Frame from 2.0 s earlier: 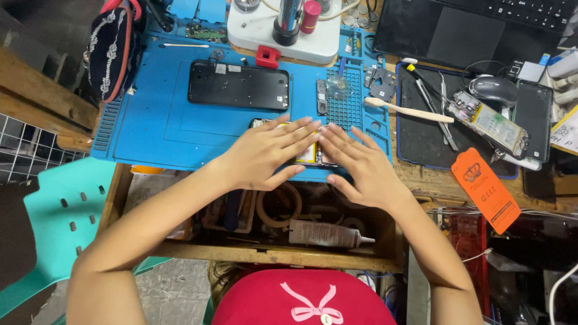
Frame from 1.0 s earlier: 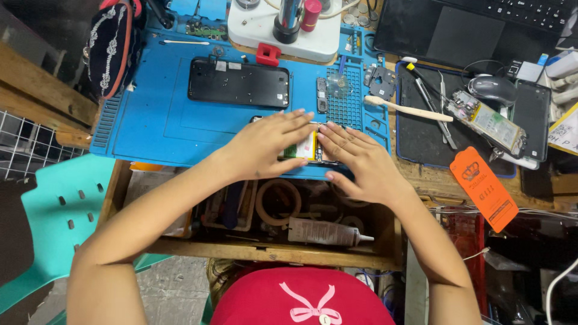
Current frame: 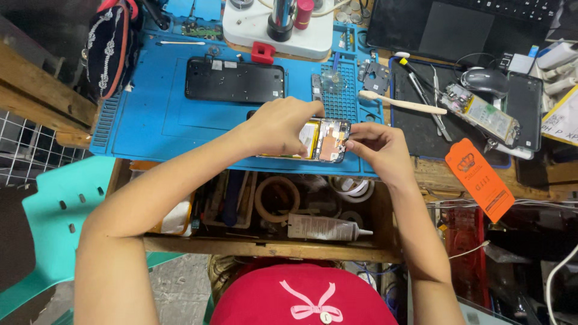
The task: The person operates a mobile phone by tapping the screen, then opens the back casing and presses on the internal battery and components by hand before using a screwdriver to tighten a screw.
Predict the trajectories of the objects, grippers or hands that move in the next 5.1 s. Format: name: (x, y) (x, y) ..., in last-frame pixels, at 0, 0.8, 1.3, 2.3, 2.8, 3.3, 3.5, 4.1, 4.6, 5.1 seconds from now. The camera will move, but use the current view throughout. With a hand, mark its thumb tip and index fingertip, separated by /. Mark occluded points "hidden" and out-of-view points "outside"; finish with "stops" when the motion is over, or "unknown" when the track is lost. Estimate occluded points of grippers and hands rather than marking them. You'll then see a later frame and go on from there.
opened phone with exposed battery: (299, 138) (307, 104) (294, 136) (293, 141) stops
small black phone speaker cover: (317, 89) (317, 89) (317, 89) (317, 89) (317, 89) (314, 90) (318, 92) (325, 92) (320, 98) (333, 97)
left hand: (302, 155)/(317, 119) (311, 96)/(299, 77) (267, 142)/(264, 124) (259, 168)/(253, 117) (251, 170)/(248, 120) (249, 172)/(251, 119) (255, 168)/(266, 113) (285, 169)/(297, 145) stops
right hand: (348, 145)/(348, 131) (342, 125)/(357, 86) (321, 136)/(318, 118) (320, 139)/(311, 118) (316, 107)/(314, 52) (318, 119)/(314, 58) (320, 120)/(316, 58) (324, 114)/(324, 83) (322, 120)/(320, 97) (334, 118)/(335, 85)

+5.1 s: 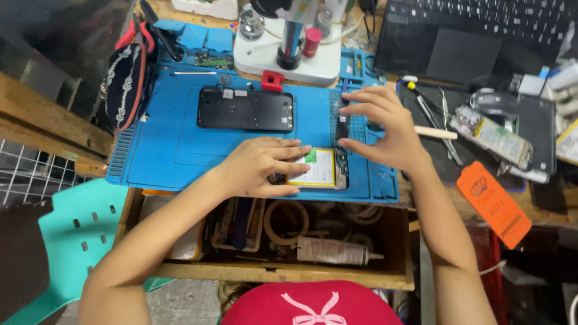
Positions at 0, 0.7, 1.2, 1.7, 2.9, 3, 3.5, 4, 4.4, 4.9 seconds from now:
small black phone speaker cover: (343, 126) (343, 166) (342, 168) (342, 168) (342, 169) (342, 168) (340, 166) (341, 165) (341, 165) (339, 169)
left hand: (295, 191)/(305, 169) (295, 189)/(305, 167) (295, 187)/(305, 165) (295, 188)/(305, 166) (295, 187)/(305, 165) (294, 188)/(304, 166) (295, 188)/(305, 165) (294, 187)/(305, 164) (295, 187)/(305, 163) (316, 182)/(337, 153)
right hand: (343, 143)/(344, 112) (343, 190)/(351, 134) (343, 189)/(342, 158) (344, 190)/(341, 161) (340, 189)/(340, 162) (341, 187)/(342, 157) (340, 183)/(346, 170) (342, 185)/(343, 168) (341, 185)/(341, 173) (349, 191)/(339, 170)

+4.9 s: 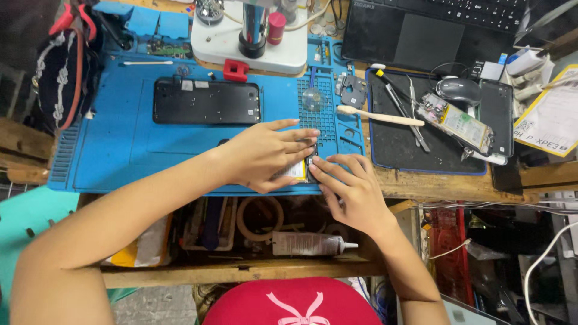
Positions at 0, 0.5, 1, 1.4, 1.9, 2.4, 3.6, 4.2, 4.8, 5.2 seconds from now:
left hand: (290, 179)/(310, 147) (296, 179)/(315, 158) (309, 180)/(314, 145) (309, 185)/(304, 141) (309, 181)/(304, 139) (304, 180)/(303, 141) (306, 181)/(310, 135) (307, 175)/(306, 138) stops
right hand: (325, 186)/(312, 165) (320, 192)/(316, 167) (323, 189)/(317, 175) (326, 187)/(323, 173) (326, 186)/(323, 172) (326, 185)/(322, 172) (325, 185)/(321, 171) (325, 184)/(320, 172) stops

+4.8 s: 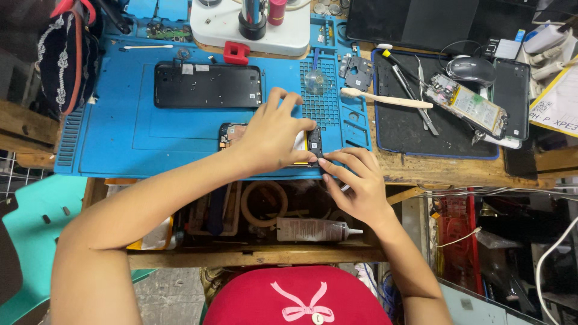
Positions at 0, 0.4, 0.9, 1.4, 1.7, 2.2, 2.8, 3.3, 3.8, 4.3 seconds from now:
opened phone with exposed battery: (270, 145) (270, 146) (270, 147) (270, 149) (271, 149) (269, 148) (270, 149) (271, 150) (272, 148) (274, 156)
small black phone speaker cover: (315, 144) (314, 145) (314, 146) (314, 147) (314, 147) (313, 150) (313, 151) (315, 149) (317, 151) (320, 162)
left hand: (311, 165)/(312, 130) (310, 164)/(312, 128) (299, 141)/(311, 128) (277, 131)/(313, 130) (288, 124)/(308, 121) (301, 142)/(309, 135) (299, 139)/(308, 134) (302, 160)/(303, 120) (304, 174)/(307, 129) (318, 162)/(318, 146)
right hand: (327, 174)/(322, 161) (325, 175)/(321, 162) (326, 174)/(320, 163) (321, 179)/(316, 151) (323, 179)/(318, 151) (331, 158)/(321, 129) (326, 150)/(319, 134) (317, 160)/(317, 127) (314, 163)/(324, 131) (329, 155)/(328, 143)

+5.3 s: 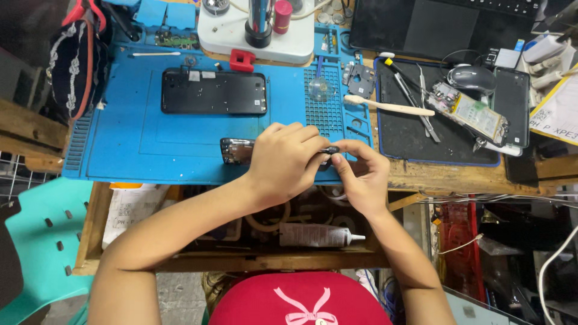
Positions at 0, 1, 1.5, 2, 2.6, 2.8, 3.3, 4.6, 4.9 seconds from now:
opened phone with exposed battery: (278, 155) (279, 146) (280, 144) (278, 146) (280, 151) stops
black screwdriver with yellow cap: (405, 79) (405, 79) (405, 79) (405, 79) (405, 79) (405, 78) (435, 42) (368, 93) (366, 94)
left hand: (326, 157)/(324, 151) (324, 152)/(320, 140) (324, 147)/(320, 133) (326, 148)/(316, 134) (312, 184)/(314, 137) (296, 183)/(297, 138) (297, 181)/(293, 144) (295, 177)/(293, 145) (294, 177)/(292, 145)
right hand: (333, 156)/(333, 146) (326, 157)/(327, 141) (321, 165)/(330, 130) (350, 146)/(354, 127) (416, 80)/(417, 66) (411, 83)/(412, 73) (427, 59)/(437, 16) (365, 108)/(369, 72) (362, 107)/(367, 73)

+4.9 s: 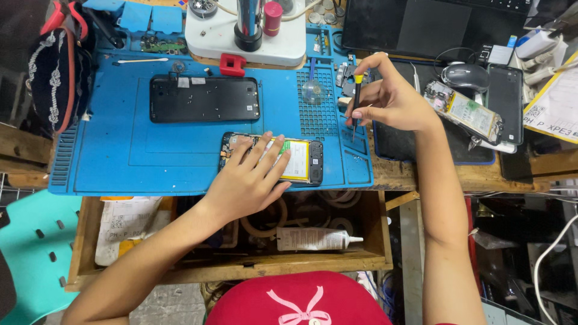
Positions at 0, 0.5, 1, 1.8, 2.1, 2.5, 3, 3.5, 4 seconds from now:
black screwdriver with yellow cap: (356, 105) (343, 101) (328, 103) (325, 104) (324, 105) (326, 106) (332, 101) (331, 106) (325, 109)
left hand: (287, 184)/(284, 151) (287, 184)/(284, 151) (287, 184)/(282, 150) (287, 183)/(283, 150) (296, 183)/(296, 145) (304, 177)/(305, 140) stops
right hand: (355, 110)/(358, 75) (346, 103)/(359, 63) (329, 107)/(344, 69) (326, 107)/(341, 70) (325, 107)/(339, 70) (325, 106)/(339, 71) (331, 103)/(350, 61) (327, 111)/(346, 73) (324, 115)/(342, 77)

